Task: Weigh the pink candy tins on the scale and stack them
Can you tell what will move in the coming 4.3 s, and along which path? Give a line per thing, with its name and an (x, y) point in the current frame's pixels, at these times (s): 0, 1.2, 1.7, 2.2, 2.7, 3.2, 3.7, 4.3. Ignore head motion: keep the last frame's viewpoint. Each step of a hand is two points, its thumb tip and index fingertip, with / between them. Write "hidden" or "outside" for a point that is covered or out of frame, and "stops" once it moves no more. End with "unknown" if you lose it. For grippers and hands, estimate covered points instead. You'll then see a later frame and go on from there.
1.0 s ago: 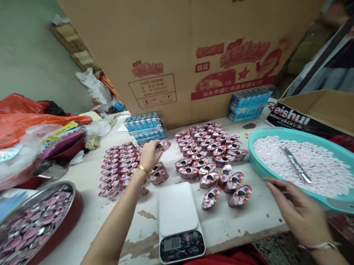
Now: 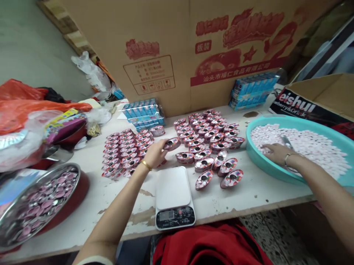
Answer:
pink oval candy tin: (171, 144) (166, 181) (166, 181) (166, 181) (166, 181) (166, 181) (168, 178) (161, 132)
handful of white candies: hidden hidden (179, 166) (186, 168) (193, 170) (187, 177) (200, 181) (247, 179)
left hand: (167, 151)/(171, 142) (169, 230)/(153, 199) (172, 223)/(153, 197) (170, 219)/(155, 197) (167, 218)/(155, 199) (170, 198)/(167, 194) (174, 183)/(170, 171) (163, 132)/(161, 129)
right hand: (261, 143)/(266, 143) (289, 144)/(291, 140) (176, 169)/(174, 171) (172, 173)/(168, 173) (189, 165)/(187, 160) (181, 172)/(180, 167) (196, 171)/(193, 168) (245, 173)/(245, 166)

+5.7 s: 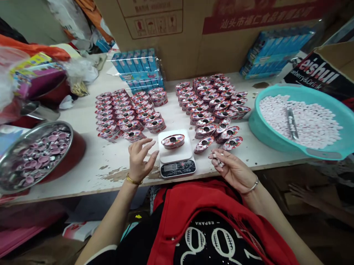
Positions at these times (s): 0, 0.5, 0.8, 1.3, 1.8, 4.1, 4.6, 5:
handful of white candies: (218, 163) (209, 155) (207, 150) (203, 141) (199, 132) (195, 156) hidden hidden
left hand: (157, 152)/(156, 143) (167, 151)/(169, 140) (171, 149)/(171, 136) (163, 153)/(162, 142) (152, 154)/(151, 146) unknown
right hand: (215, 154)/(214, 151) (202, 146)/(201, 146) (174, 133)/(173, 136) (172, 136)/(170, 137) (195, 124)/(195, 122) (193, 152)/(193, 147) (200, 160)/(202, 159) (201, 164)/(206, 171)

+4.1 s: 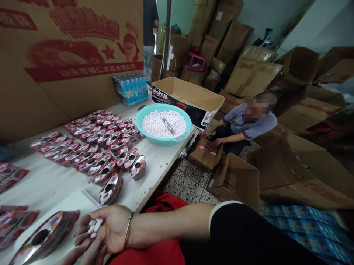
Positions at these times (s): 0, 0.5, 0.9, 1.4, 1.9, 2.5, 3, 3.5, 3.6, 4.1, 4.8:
pink oval candy tin: (44, 237) (44, 237) (44, 237) (44, 237) (44, 237) (44, 237) (47, 244) (8, 183) outside outside (6, 191)
pink oval candy tin: (111, 189) (111, 189) (111, 189) (111, 189) (111, 189) (111, 189) (111, 189) (111, 189) (111, 189) (112, 185) (56, 232)
handful of white candies: (95, 227) hidden hidden hidden hidden (97, 262) (69, 242) (131, 214) (135, 211) (142, 210) (140, 222)
right hand: (95, 222)/(81, 222) (105, 225)/(91, 232) (100, 235)/(95, 246) (118, 246)/(115, 239) unknown

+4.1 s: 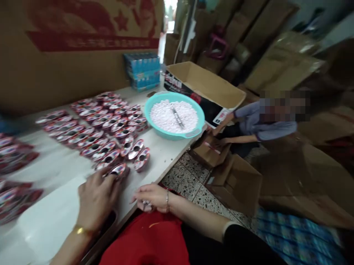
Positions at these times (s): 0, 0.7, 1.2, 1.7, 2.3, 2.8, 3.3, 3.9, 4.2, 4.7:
pink oval candy tin: (12, 155) (19, 161) stops
pink oval candy tin: (117, 173) (63, 212) (62, 217) (62, 217) (40, 230) (22, 238) (18, 243) stops
handful of white candies: (146, 205) (143, 217) (135, 218) (126, 217) hidden hidden (79, 199) (75, 224) (50, 226) (96, 212)
left hand: (123, 177)/(121, 175) (58, 230)/(47, 214) outside (59, 244)/(34, 229) (31, 242)/(17, 229) (26, 244)/(17, 234) outside (14, 255)/(4, 247) outside/(0, 252) outside/(8, 248)
right hand: (134, 192)/(135, 199) (127, 207)/(130, 210) (122, 212)/(126, 206) (109, 211)/(118, 210) (9, 231)/(18, 221) (25, 226)/(9, 228) (65, 194)/(56, 191) (57, 216)/(46, 214) (12, 231)/outside (84, 207)/(90, 204)

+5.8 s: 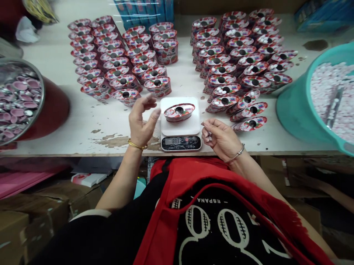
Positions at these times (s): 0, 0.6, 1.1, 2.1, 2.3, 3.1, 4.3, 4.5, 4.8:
pink oval candy tin: (179, 112) (179, 112) (181, 52) (169, 59) stops
pink oval candy tin: (223, 104) (223, 104) (223, 104) (193, 101) (186, 109) (181, 109) stops
handful of white candies: (209, 135) (207, 138) (216, 139) (228, 157) (226, 156) hidden hidden hidden hidden
left hand: (160, 111)/(153, 95) (159, 115)/(154, 100) (188, 56)/(182, 48) (193, 106)/(193, 105) (185, 115)/(186, 110) (160, 119)/(160, 109) (154, 116)/(152, 106) (152, 114)/(152, 105) (157, 112)/(156, 103)
right hand: (204, 121)/(205, 125) (202, 121)/(204, 127) (213, 118)/(211, 128) (229, 142)/(225, 145) (227, 144)/(224, 145) (217, 142)/(215, 142) (263, 83)/(258, 80) (325, 107)/(325, 103) (310, 123)/(314, 122)

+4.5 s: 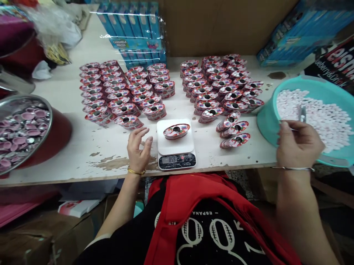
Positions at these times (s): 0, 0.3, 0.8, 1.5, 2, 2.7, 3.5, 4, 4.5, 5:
pink oval candy tin: (211, 115) (211, 115) (211, 115) (211, 115) (211, 115) (211, 115) (212, 111) (195, 121) (175, 132) (175, 132)
left hand: (151, 137)/(151, 129) (156, 136)/(155, 128) (156, 137)/(155, 130) (152, 144)/(153, 137) (149, 142)/(150, 136) (159, 140)/(157, 130) (209, 113)/(211, 103) unknown
right hand: (291, 126)/(291, 123) (289, 137)/(291, 136) (292, 127)/(298, 126) (176, 130)/(173, 129) (189, 124)/(186, 122) (204, 145)/(201, 144) (205, 145)/(200, 148) (205, 143)/(202, 146) (206, 150)/(204, 150) (201, 155)/(199, 152)

